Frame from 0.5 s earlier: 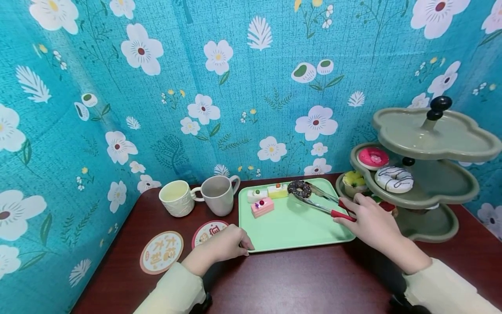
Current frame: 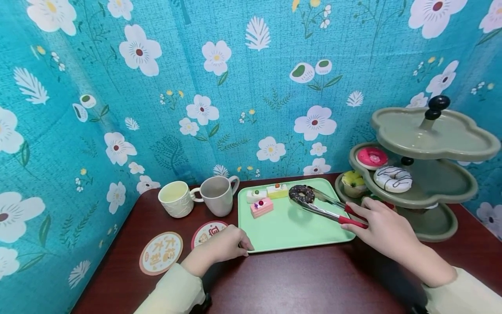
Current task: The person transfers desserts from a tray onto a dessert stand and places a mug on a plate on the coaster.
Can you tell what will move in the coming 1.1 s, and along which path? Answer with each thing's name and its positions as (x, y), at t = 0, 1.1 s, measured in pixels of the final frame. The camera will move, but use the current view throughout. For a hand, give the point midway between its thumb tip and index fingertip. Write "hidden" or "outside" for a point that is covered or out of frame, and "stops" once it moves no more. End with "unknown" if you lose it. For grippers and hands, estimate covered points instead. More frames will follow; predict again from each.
metal tongs with red handles: (336, 210) (379, 209)
chocolate sprinkle donut: (301, 194) (332, 187)
right hand: (351, 219) (403, 221)

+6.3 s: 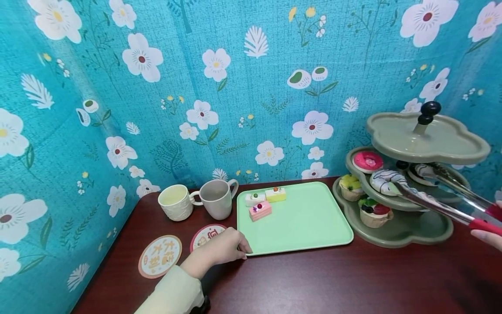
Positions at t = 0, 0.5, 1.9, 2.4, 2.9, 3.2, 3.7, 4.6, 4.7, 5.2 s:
metal tongs with red handles: hidden (439, 217) (335, 208) (318, 216) (306, 214) (304, 213) (303, 222) (282, 221) stops
pink cake slice: (260, 211) (260, 211) (260, 211) (260, 211) (260, 211) (260, 210) (255, 215) (251, 217) stops

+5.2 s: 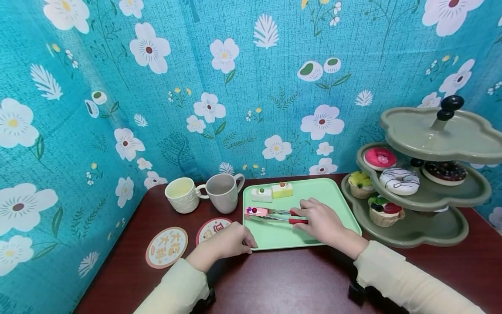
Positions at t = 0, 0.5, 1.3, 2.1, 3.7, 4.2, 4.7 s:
metal tongs with red handles: (286, 216) (291, 215) (312, 203) (371, 171) hidden hidden hidden
pink cake slice: (256, 213) (260, 209) (277, 190) (325, 151) hidden hidden (411, 121)
right hand: (297, 220) (302, 218) (324, 207) (389, 179) unknown

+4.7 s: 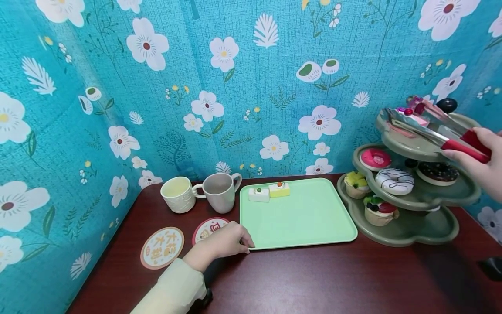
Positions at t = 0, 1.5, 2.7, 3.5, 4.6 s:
metal tongs with red handles: hidden (325, 176) (282, 196) (280, 202) (279, 205)

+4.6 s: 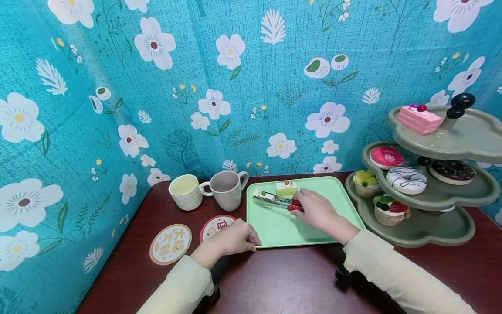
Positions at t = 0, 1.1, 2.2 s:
metal tongs with red handles: (285, 203) (315, 201) (390, 186)
white cake slice: (264, 198) (284, 194) (346, 173)
right hand: (297, 208) (326, 205) (412, 194)

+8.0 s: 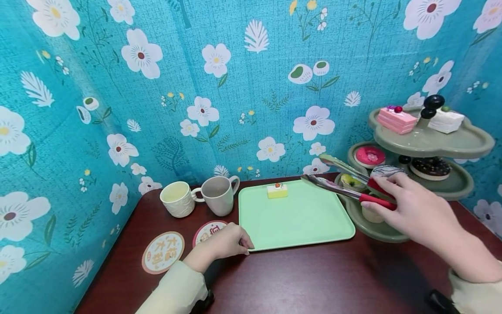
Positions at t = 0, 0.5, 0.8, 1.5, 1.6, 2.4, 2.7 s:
metal tongs with red handles: (358, 187) (329, 192) (321, 196) (310, 199) (310, 202) (297, 200) (295, 200)
right hand: (373, 193) (344, 193) (334, 197) (320, 202) (320, 205) (307, 202) (305, 202)

